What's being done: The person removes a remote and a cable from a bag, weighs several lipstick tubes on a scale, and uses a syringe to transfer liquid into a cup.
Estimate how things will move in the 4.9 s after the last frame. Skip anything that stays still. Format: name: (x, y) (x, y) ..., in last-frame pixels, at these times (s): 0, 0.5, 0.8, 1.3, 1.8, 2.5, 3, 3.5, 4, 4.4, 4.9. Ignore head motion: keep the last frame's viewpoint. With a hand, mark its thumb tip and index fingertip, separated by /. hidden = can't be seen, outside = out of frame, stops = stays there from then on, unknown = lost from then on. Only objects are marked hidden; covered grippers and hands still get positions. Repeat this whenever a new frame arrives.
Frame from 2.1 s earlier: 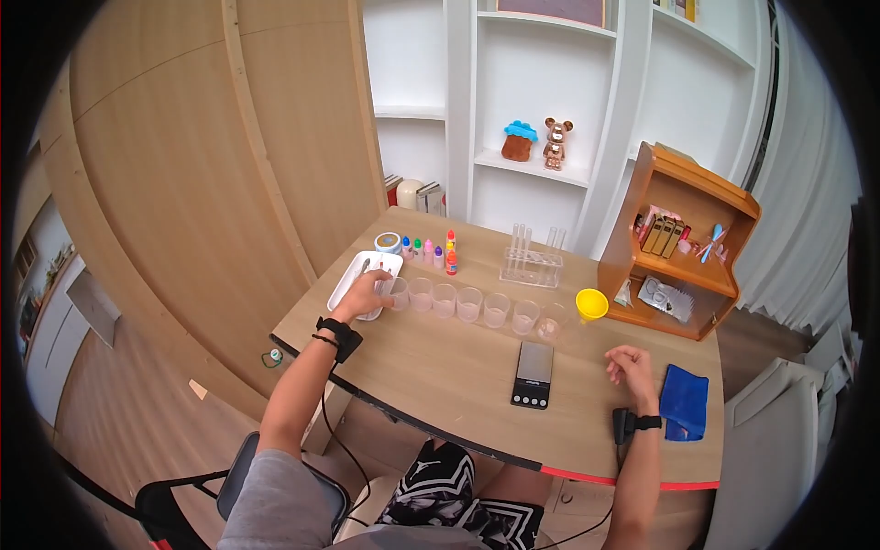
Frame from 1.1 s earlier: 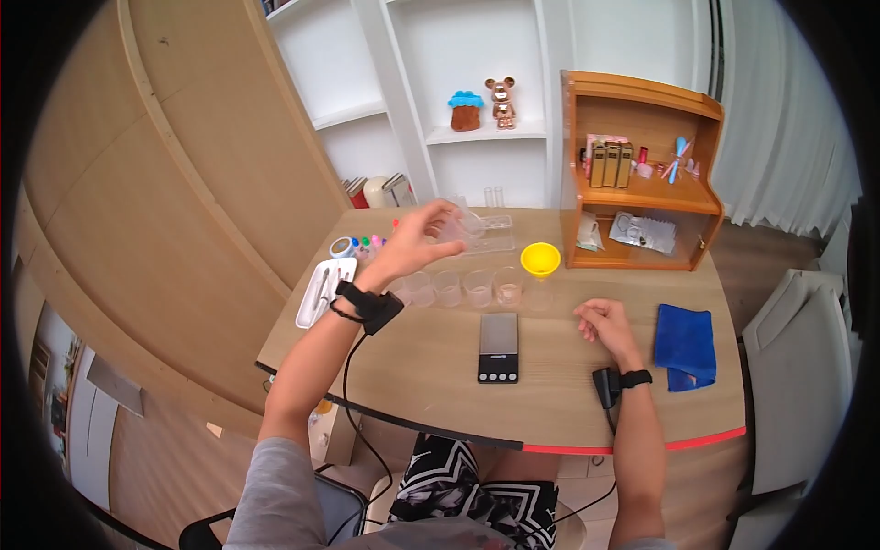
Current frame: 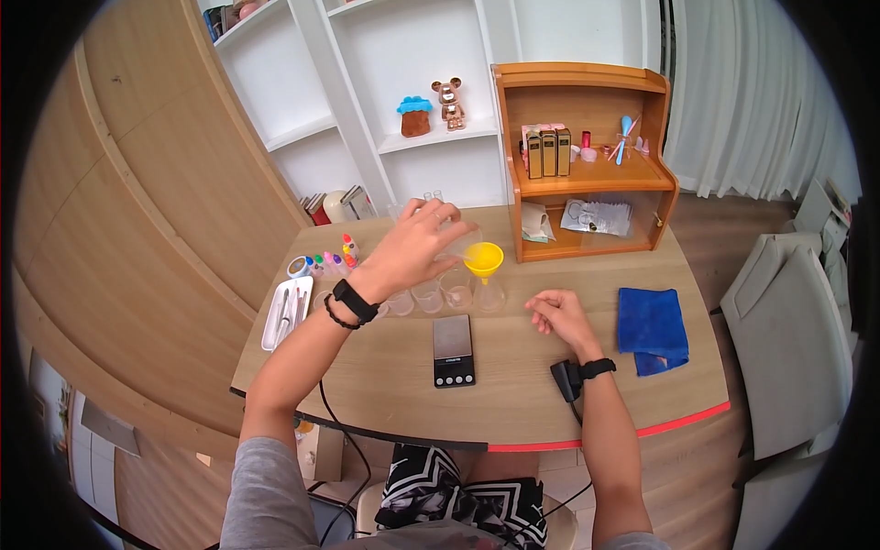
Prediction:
clear plastic cup: (461, 243) (303, 261) (300, 294) (307, 308) hidden hidden (309, 308) stops
clear plastic cup: (329, 307) (329, 307) (329, 307) (329, 307) (324, 305) (406, 235) (452, 244) (458, 246) (316, 256) (321, 295) (324, 300)
left hand: (453, 260)/(474, 230) (311, 269)/(305, 248) (307, 304)/(297, 283) (320, 325)/(314, 289) (328, 321)/(323, 294) (406, 252)/(405, 223) (457, 265)/(459, 228) (457, 263)/(479, 235) (329, 270)/(318, 239) (327, 307)/(319, 280) (341, 323)/(338, 286)

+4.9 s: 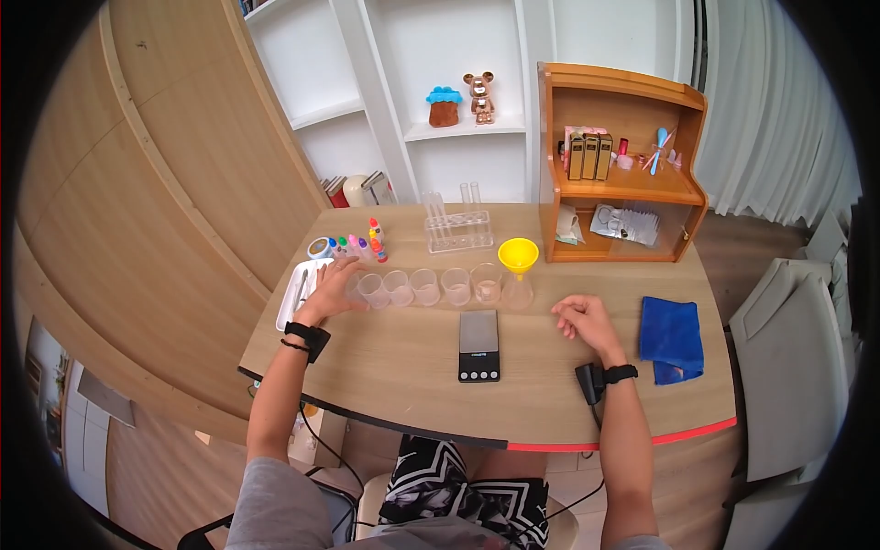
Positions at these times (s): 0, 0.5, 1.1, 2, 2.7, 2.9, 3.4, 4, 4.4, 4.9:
clear plastic cup: (371, 290) (361, 265) (472, 236) (496, 240) (373, 230) (363, 254) (370, 286) stops
clear plastic cup: (397, 287) (397, 287) (397, 287) (397, 287) (397, 287) (397, 287) (397, 287) (397, 287) (389, 249) (469, 232)
left hand: (364, 308)/(363, 270) (361, 279)/(359, 249) (474, 254)/(475, 219) (491, 253)/(516, 226) (381, 241)/(368, 207) (368, 266)/(359, 234) (372, 302)/(372, 269) (392, 302)/(392, 268) (390, 265)/(386, 233) (469, 252)/(472, 218)

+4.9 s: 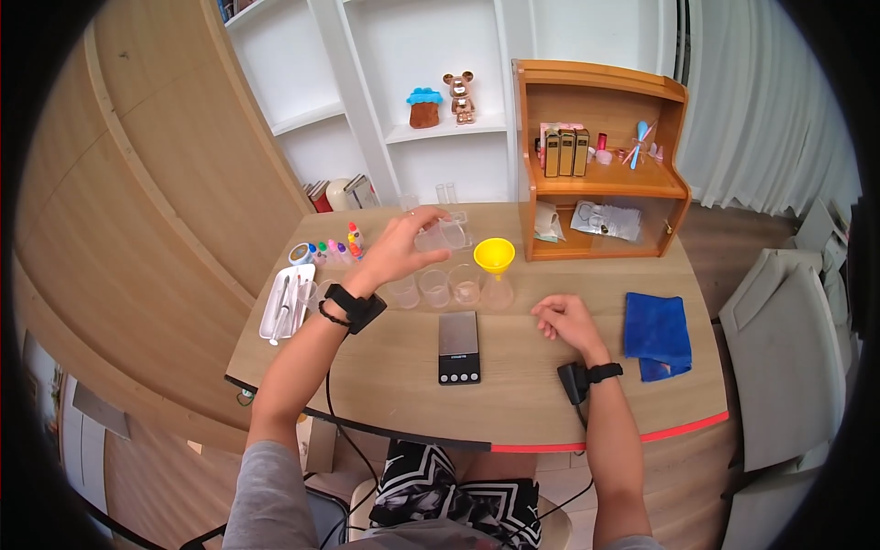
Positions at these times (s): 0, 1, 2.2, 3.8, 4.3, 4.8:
clear plastic cup: (443, 234) (474, 240) (374, 288) (383, 295) stops
clear plastic cup: (404, 290) (404, 290) (404, 290) (427, 244) (465, 236) (473, 235)
left hand: (444, 254)/(446, 220) (467, 257)/(494, 230) (379, 307)/(378, 276) (433, 254)/(431, 223) (466, 253)/(469, 216) (468, 254)/(491, 223)

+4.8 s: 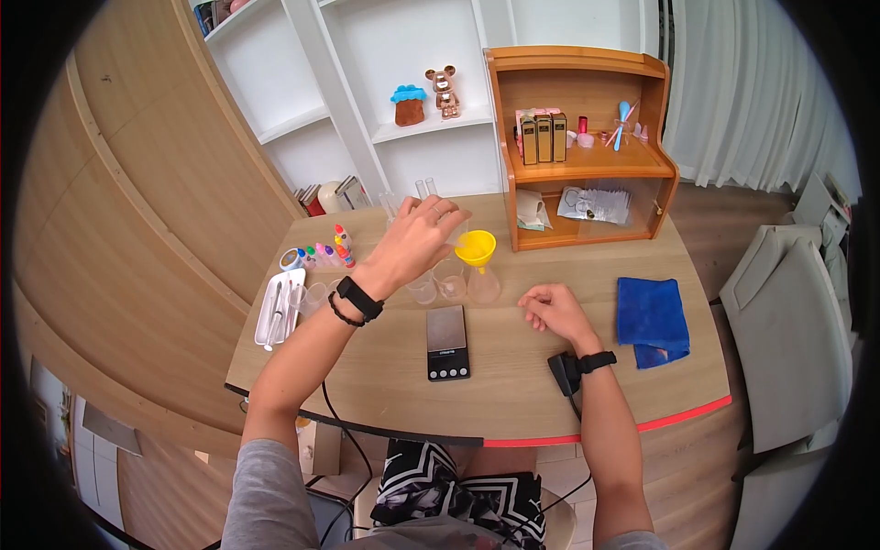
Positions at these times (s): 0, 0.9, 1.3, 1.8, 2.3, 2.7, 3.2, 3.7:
clear plastic cup: (448, 228) (387, 233) (387, 283) (388, 287) (390, 292) (390, 292) hidden hidden
clear plastic cup: (422, 287) (422, 287) (422, 287) (420, 284) (402, 251) (435, 238) (448, 241) (447, 236)
left hand: (447, 249)/(467, 215) (395, 255)/(390, 221) (388, 297)/(389, 267) (415, 299)/(417, 267) (411, 263)/(406, 233) (443, 259)/(442, 223) (450, 256)/(466, 221) (447, 252)/(462, 219)

